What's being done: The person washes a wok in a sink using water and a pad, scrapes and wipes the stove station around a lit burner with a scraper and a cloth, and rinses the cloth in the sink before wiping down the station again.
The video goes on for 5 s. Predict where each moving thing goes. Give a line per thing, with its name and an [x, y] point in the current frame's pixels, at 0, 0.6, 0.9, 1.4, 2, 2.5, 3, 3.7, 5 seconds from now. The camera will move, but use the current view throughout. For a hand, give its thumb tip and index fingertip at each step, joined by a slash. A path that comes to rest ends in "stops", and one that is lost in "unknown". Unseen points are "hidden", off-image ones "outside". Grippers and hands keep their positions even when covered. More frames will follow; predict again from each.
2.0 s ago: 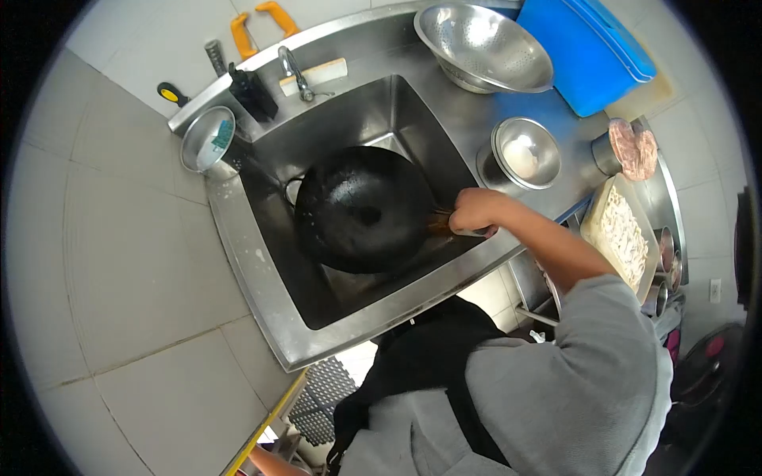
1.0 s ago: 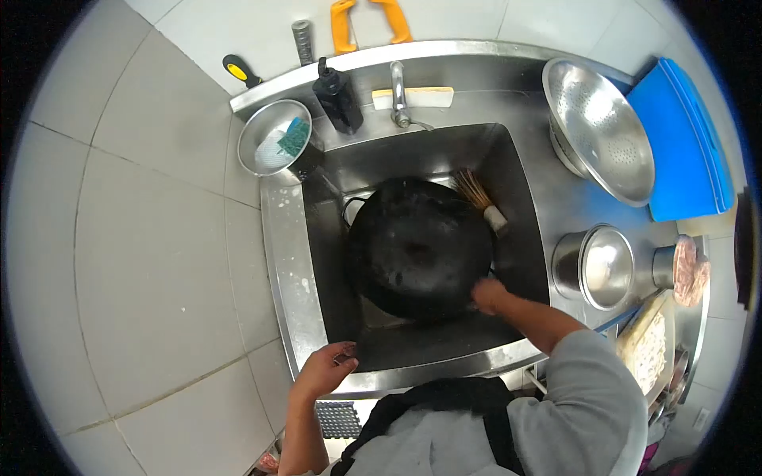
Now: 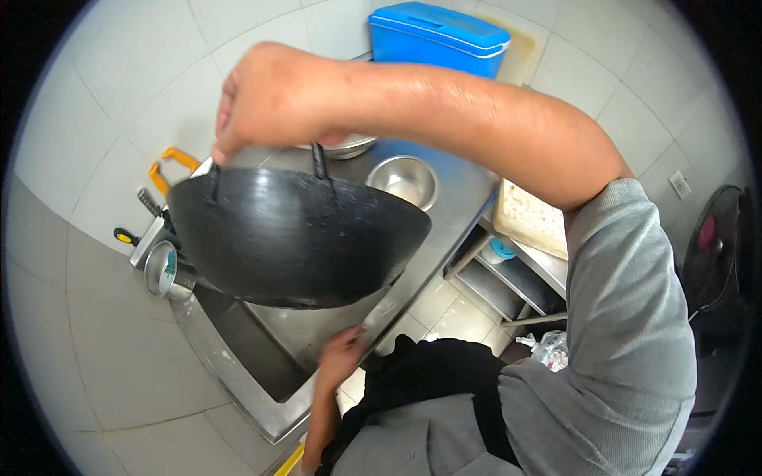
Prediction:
black wok: [298, 236] [384, 146] [404, 217] [430, 223] [431, 205] stops
green sponge: [169, 264] [169, 264] [169, 264] [169, 264] [155, 251] [182, 239] [174, 225] [177, 223] [292, 397]
left hand: [357, 343]/[356, 327] [450, 292]/[445, 270] [337, 299]/[338, 288] [210, 205]/[211, 196] [157, 253]/[157, 250] [176, 243]/[178, 240] [167, 197]/[173, 207] [170, 207]/[170, 210] [312, 466]/[323, 459]
right hand: [232, 166]/[245, 148] [375, 84]/[389, 79] [449, 223]/[453, 201] [462, 325]/[453, 310] [205, 274]/[208, 266] [181, 233]/[189, 231] [183, 212]/[177, 217] [187, 211]/[179, 216] [299, 384]/[282, 381]

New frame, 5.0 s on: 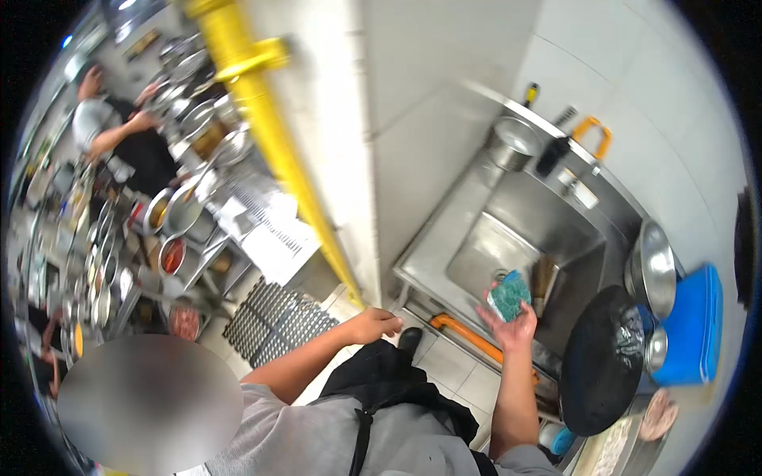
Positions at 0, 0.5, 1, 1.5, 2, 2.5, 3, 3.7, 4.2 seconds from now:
green sponge: [510, 295] [253, 240] [319, 156] [310, 158] [309, 170] [313, 181] [326, 148] [247, 161] [237, 151]
black scouring pad: hidden [307, 210] [307, 210] [316, 205] [305, 206] [300, 206] [325, 215] [276, 194] [249, 182]
left hand: [402, 316]/[400, 325] [270, 285]/[276, 286] [261, 245]/[268, 242] [308, 224]/[322, 211] [306, 216]/[314, 204] [299, 222]/[306, 209] [319, 219]/[330, 210] [288, 219]/[301, 219] [252, 198]/[258, 191]
right hand: [521, 301]/[505, 281] [275, 228]/[271, 219] [328, 161]/[338, 159] [329, 154]/[331, 155] [329, 169]/[329, 168] [328, 178]/[332, 177] [341, 153]/[345, 151] [250, 157]/[260, 162] [243, 149]/[250, 151]

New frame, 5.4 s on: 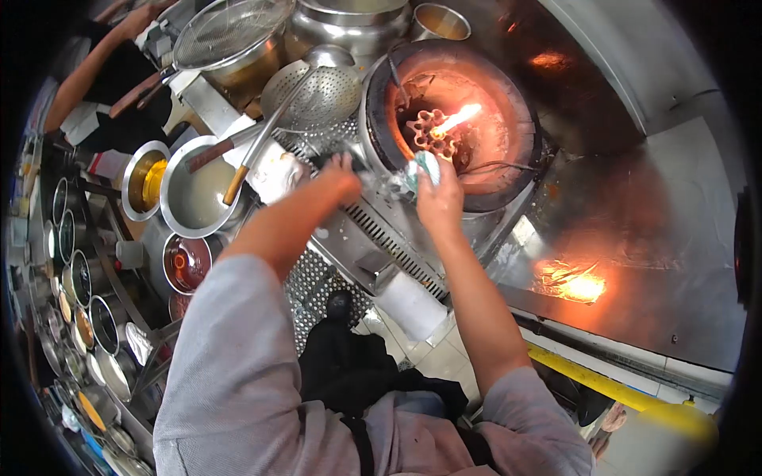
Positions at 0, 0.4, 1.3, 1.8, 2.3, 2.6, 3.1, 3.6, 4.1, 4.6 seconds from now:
green sponge: [421, 171] [467, 224] [479, 272] [473, 269] [479, 281] [475, 276] [507, 283] [536, 202] [542, 201] [531, 257]
black scouring pad: [335, 161] [345, 164] [389, 209] [418, 232] [348, 172] [332, 132] [482, 232] [463, 246] [475, 231] [487, 228]
left hand: [353, 194]/[353, 174] [346, 190]/[347, 174] [379, 220]/[385, 210] [392, 241]/[398, 236] [344, 186]/[340, 167] [340, 157]/[336, 147] [473, 257]/[483, 238] [457, 277]/[465, 262] [467, 255]/[478, 242] [475, 253]/[487, 238]
right hand: [422, 169]/[430, 160] [468, 222]/[474, 213] [481, 267]/[488, 258] [475, 265]/[482, 257] [482, 273]/[488, 266] [478, 271]/[486, 262] [506, 280]/[515, 271] [551, 197]/[542, 197] [547, 193]/[544, 199] [538, 252]/[540, 246]

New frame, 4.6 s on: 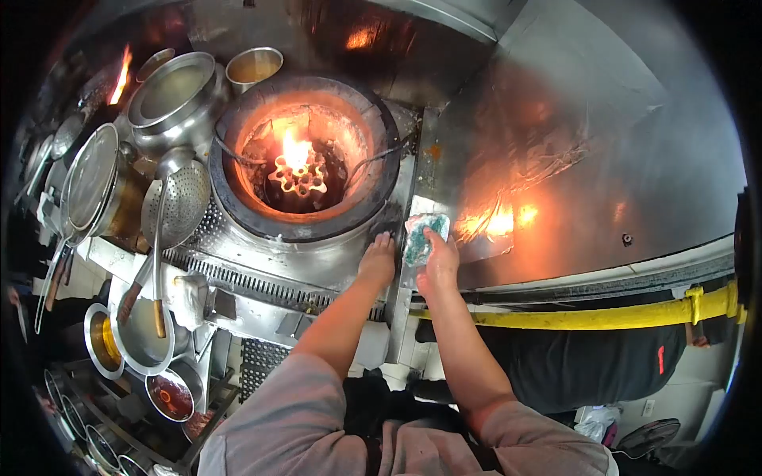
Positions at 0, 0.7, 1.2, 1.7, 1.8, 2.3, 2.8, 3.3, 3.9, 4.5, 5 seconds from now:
green sponge: [425, 238] [420, 243] [436, 262] [431, 248] [433, 251] [431, 256] [413, 213] [413, 176] [437, 209] [420, 218] [415, 229]
black scouring pad: [386, 228] [359, 245] [393, 221] [390, 226] [391, 259] [320, 261] [324, 263] [363, 266] [388, 213] [333, 256] [279, 260]
left hand: [387, 258]/[391, 237] [362, 267]/[360, 252] [395, 234]/[391, 224] [403, 239]/[400, 231] [399, 265]/[394, 251] [340, 276]/[332, 267] [329, 288]/[328, 286] [366, 285]/[366, 272] [394, 225]/[388, 216] [341, 275]/[339, 271] [285, 266]/[282, 267]
right hand: [427, 230]/[430, 222] [422, 238]/[424, 227] [436, 259]/[443, 244] [432, 242]/[438, 229] [433, 244]/[439, 229] [430, 247]/[438, 230] [410, 203]/[415, 192] [415, 160]/[415, 161] [442, 188]/[446, 190] [423, 202]/[426, 198] [416, 220]/[421, 211]

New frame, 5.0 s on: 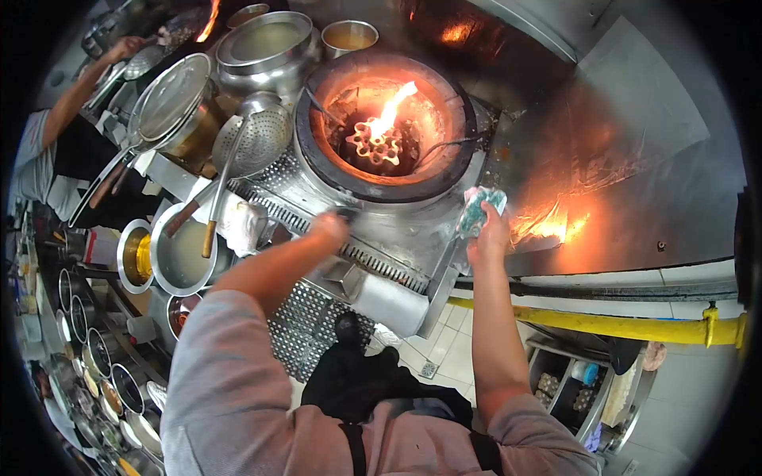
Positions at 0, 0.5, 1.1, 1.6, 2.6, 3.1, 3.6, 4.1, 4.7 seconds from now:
green sponge: [480, 211] [447, 215] [460, 229] [449, 220] [298, 166] [272, 164] [297, 179] [338, 192] [457, 338]
black scouring pad: [341, 215] [338, 214] [334, 211] [300, 180] [310, 197] stops
perforated steel skimmer: [252, 140] [252, 140] [252, 140] [252, 140] [252, 140] [252, 140] [249, 142] [255, 141] [237, 183]
long steel ladle with wooden handle: [229, 163] [229, 163] [229, 163] [229, 163] [229, 163] [229, 163] [231, 159] [228, 145] [213, 202]
left hand: [346, 220]/[343, 221] [418, 254]/[416, 252] [333, 237]/[334, 234] [305, 201]/[305, 197] [331, 316]/[329, 303] [268, 334]/[270, 327] [204, 226]/[180, 210] [193, 213]/[176, 193] [137, 304]/[133, 291]
right hand: [483, 202]/[488, 196] [454, 206]/[459, 198] [463, 221]/[463, 213] [450, 215]/[454, 205] [294, 162]/[288, 145] [266, 143]/[267, 151] [298, 150]/[293, 165] [351, 157]/[336, 172] [476, 306]/[463, 319]

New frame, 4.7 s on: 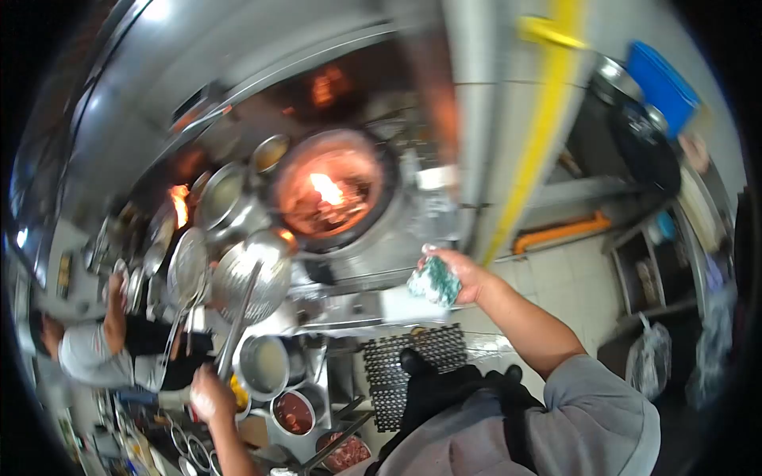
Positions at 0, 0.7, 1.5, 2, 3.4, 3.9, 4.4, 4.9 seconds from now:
green sponge: [435, 281] [645, 339] [619, 133] [552, 103] [473, 61] [529, 65] [520, 56] [523, 56]
perforated steel skimmer: [250, 283] [586, 226] [535, 152] [532, 167] [540, 155] stops
long steel ladle with wooden handle: [244, 303] [582, 229] [538, 153] [529, 164] stops
left hand: [217, 379]/[213, 373] [565, 290]/[556, 283] [531, 172]/[530, 174] [529, 197]/[522, 197] [565, 182]/[554, 179] [528, 69]/[519, 69] [506, 42]/[499, 46] [505, 42]/[500, 47]
right hand: [428, 248]/[426, 264] [656, 323]/[648, 326] [622, 126]/[615, 129] [549, 95]/[547, 102] [474, 61]/[470, 56] [536, 61]/[520, 61] [528, 53]/[513, 53] [530, 52]/[516, 51]

